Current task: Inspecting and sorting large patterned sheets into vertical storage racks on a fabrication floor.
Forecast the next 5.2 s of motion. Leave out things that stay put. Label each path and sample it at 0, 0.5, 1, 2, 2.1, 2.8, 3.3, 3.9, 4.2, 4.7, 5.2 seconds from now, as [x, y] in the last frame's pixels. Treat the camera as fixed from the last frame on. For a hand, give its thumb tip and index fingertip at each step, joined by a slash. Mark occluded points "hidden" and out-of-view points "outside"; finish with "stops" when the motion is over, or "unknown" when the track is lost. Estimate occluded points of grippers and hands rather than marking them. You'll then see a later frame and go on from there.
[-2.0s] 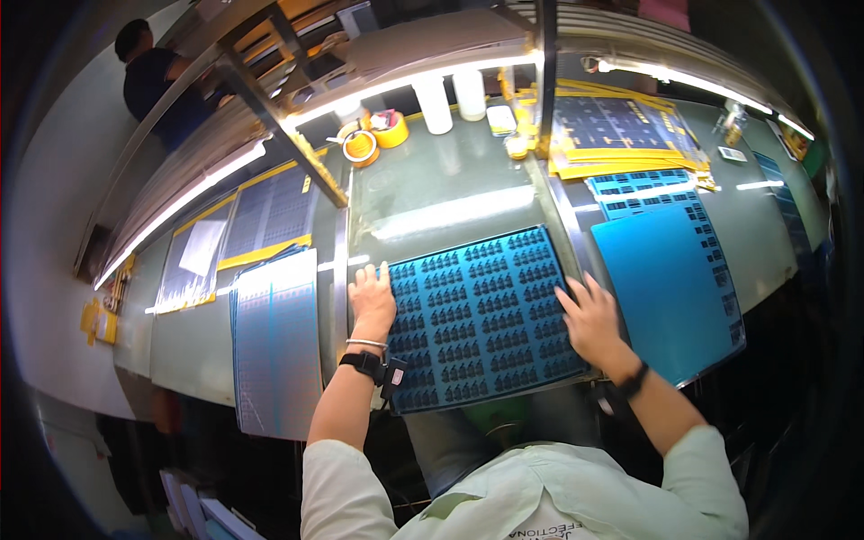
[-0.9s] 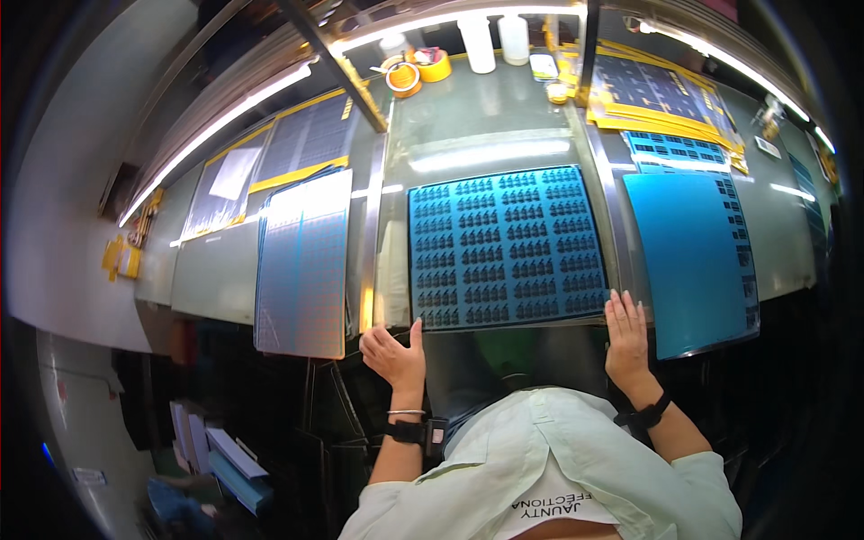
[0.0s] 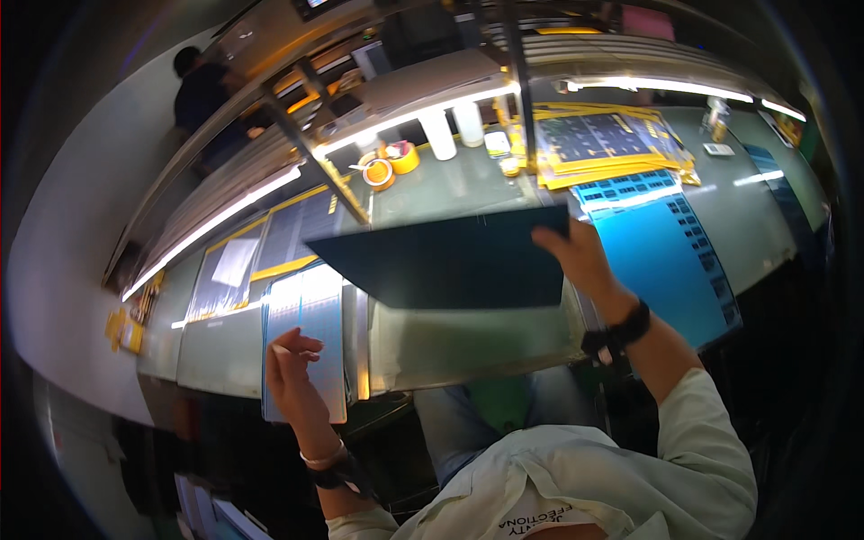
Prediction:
blue coated sheet: [452, 261] [482, 312] stops
blue coated sheet: [657, 270] [657, 270] [658, 284] [653, 281] [653, 288] [630, 290] [644, 273] stops
clear film with small black patterns: hidden hidden hidden [649, 282] [649, 289] [675, 204] [528, 296] [481, 314] stops
left hand: [293, 344]/[308, 332] [470, 376]/[447, 341] [623, 371]/[616, 389] [591, 283]/[634, 289] [590, 290]/[631, 295] [609, 310]/[614, 320] [428, 303]/[468, 301] [392, 355]/[397, 358] [388, 364]/[389, 366] [392, 365]/[388, 362] [397, 371]/[388, 366]
right hand: [538, 236]/[536, 229] [688, 306]/[693, 310] [679, 361]/[665, 379] [646, 372]/[649, 347] [636, 379]/[642, 355] [722, 270]/[724, 274] [621, 354]/[617, 341] [570, 373]/[575, 376] stops

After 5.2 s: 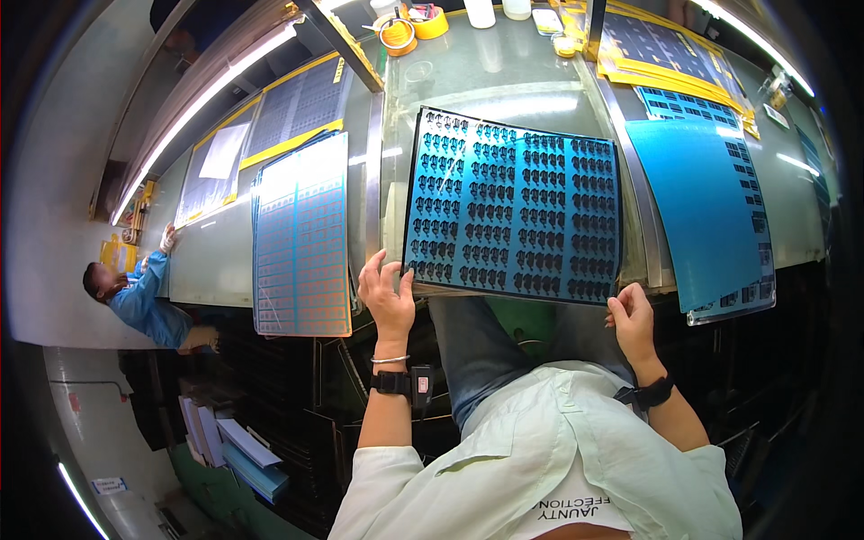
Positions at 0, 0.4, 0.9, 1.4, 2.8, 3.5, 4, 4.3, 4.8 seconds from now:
blue coated sheet: [698, 209] [698, 209] [698, 209] [698, 209] [698, 209] [698, 209] [689, 207] [685, 218] [813, 259]
left hand: [409, 272]/[400, 267] [411, 293]/[407, 274] [434, 266]/[429, 243] [448, 165]/[420, 147] [489, 263]/[469, 234] [505, 269]/[494, 238] [630, 291]/[623, 296] [640, 284]/[626, 295] [679, 225]/[668, 239]
right hand: [612, 299]/[620, 303] [617, 259]/[615, 225] [608, 168]/[603, 144] [600, 175]/[609, 147] unknown

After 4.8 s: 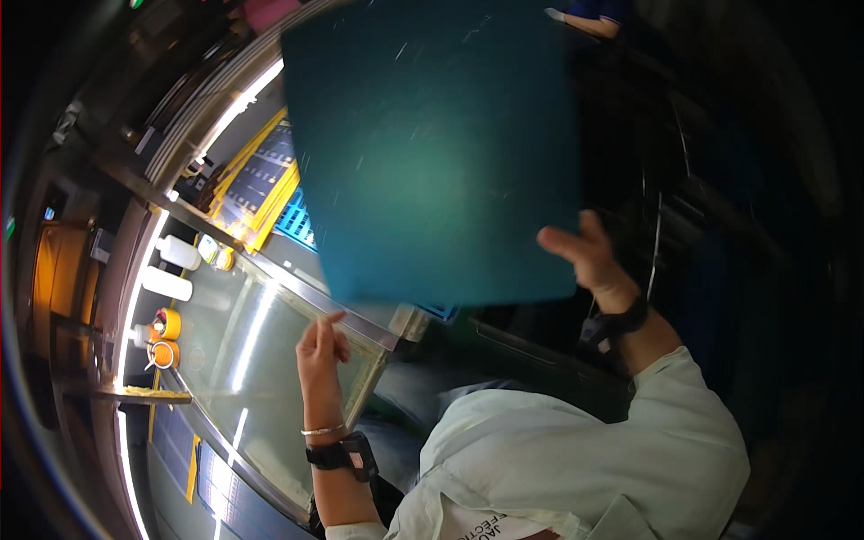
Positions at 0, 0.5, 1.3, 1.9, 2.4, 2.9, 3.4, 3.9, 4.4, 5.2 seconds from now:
blue coated sheet: [435, 155] [471, 184] outside outside outside outside outside hidden hidden hidden
left hand: [331, 327]/[348, 333] [284, 424]/[311, 396] outside outside [519, 537]/[524, 532] [517, 531]/[521, 526] [505, 533]/[508, 531] [491, 531]/[519, 534] [449, 508]/[460, 503] [358, 505]/[363, 503]
right hand: [546, 235]/[533, 230] [626, 225]/[618, 191] [319, 468]/[316, 469] [335, 369]/[310, 370] [322, 355]/[301, 356] [315, 344]/[296, 344] [315, 340]/[298, 338] [321, 344]/[303, 346] [446, 237]/[438, 225] [558, 308]/[565, 305]

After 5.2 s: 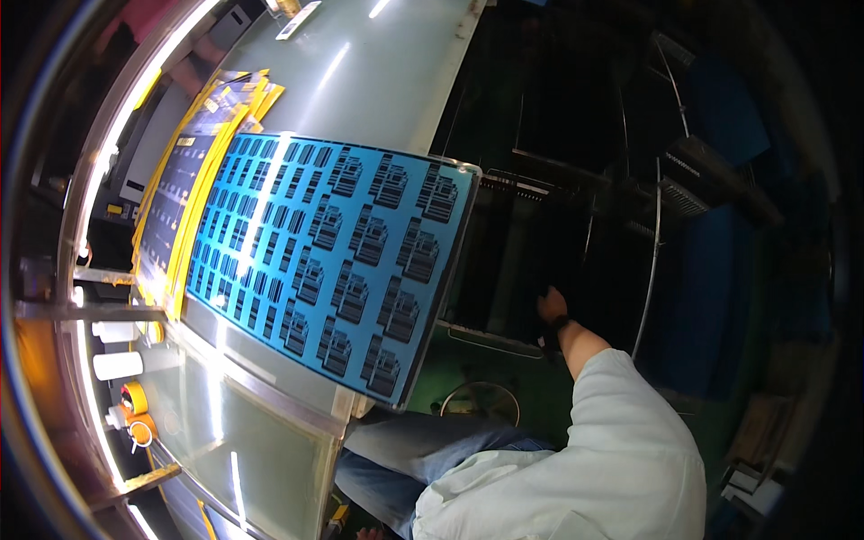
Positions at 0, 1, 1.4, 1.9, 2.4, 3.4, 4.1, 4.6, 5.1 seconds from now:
large blue coated sheet: hidden [668, 214] [531, 124] [268, 402] [296, 432] [279, 461] stops
clear film with black bar patterns: [321, 254] [321, 254] [321, 254] [321, 254] [321, 254] [281, 210] [344, 279] [278, 440] [286, 446]
left hand: [360, 534]/[366, 527] [363, 512]/[363, 504] [349, 514]/[356, 496] [280, 513]/[283, 497] [275, 525]/[284, 517] [382, 335]/[315, 299] [199, 372]/[230, 351] [219, 503]/[224, 495] [224, 507]/[229, 505]
right hand: [539, 295]/[547, 289] [709, 279]/[700, 295] [643, 351]/[647, 302] [380, 502]/[359, 497] [411, 391]/[398, 364] [327, 203]/[331, 211] [528, 242]/[518, 222] [387, 398]/[393, 394] [385, 406]/[394, 403]

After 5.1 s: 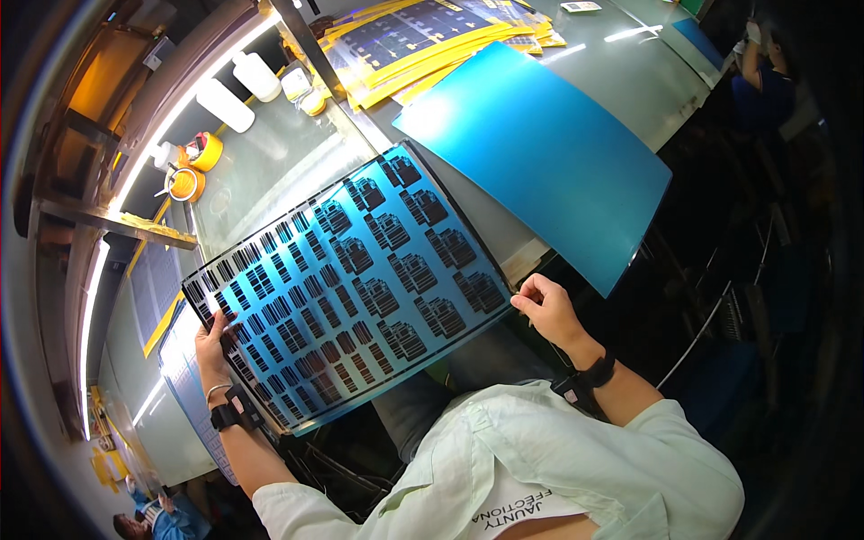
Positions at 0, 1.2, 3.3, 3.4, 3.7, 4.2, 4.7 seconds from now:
large blue coated sheet: [354, 300] [354, 300] [329, 318] [330, 318] [277, 377] [352, 330] [358, 318]
clear film with black bar patterns: [348, 290] [340, 299] [334, 312] [335, 312] [304, 335] hidden hidden
left hand: [218, 311]/[223, 313] [239, 300]/[234, 290] [307, 433]/[314, 428] [303, 428]/[317, 422] [224, 444]/[234, 435] [374, 374]/[324, 340] [364, 356]/[313, 328]
right hand: [515, 299]/[525, 300] [526, 290]/[536, 290] [521, 269]/[488, 258] [521, 268]/[488, 259] [518, 241]/[488, 240] [452, 136]/[453, 127] [637, 199]/[633, 194]

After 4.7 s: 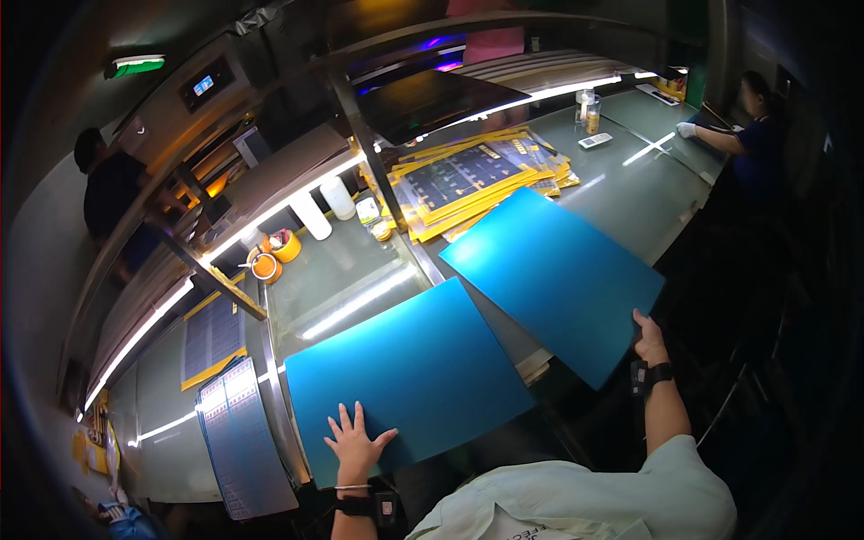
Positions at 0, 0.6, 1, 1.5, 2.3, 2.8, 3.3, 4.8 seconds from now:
clear film with black block patterns: hidden [551, 281] [556, 280] [570, 209] [475, 337] [393, 386] [390, 384] [414, 392]
left hand: [394, 432]/[355, 404] [478, 304]/[524, 296] [488, 314]/[530, 311] [520, 332]/[536, 336] [373, 340]/[377, 339] [272, 380]/[276, 383] [277, 381]/[281, 384] [304, 376]/[291, 366]
right hand: [637, 308]/[635, 304] [599, 369]/[592, 347] [570, 393]/[572, 387] [667, 236]/[661, 239] [609, 369]/[606, 364] [525, 409]/[535, 405] [524, 404]/[536, 400] [463, 298]/[461, 279]

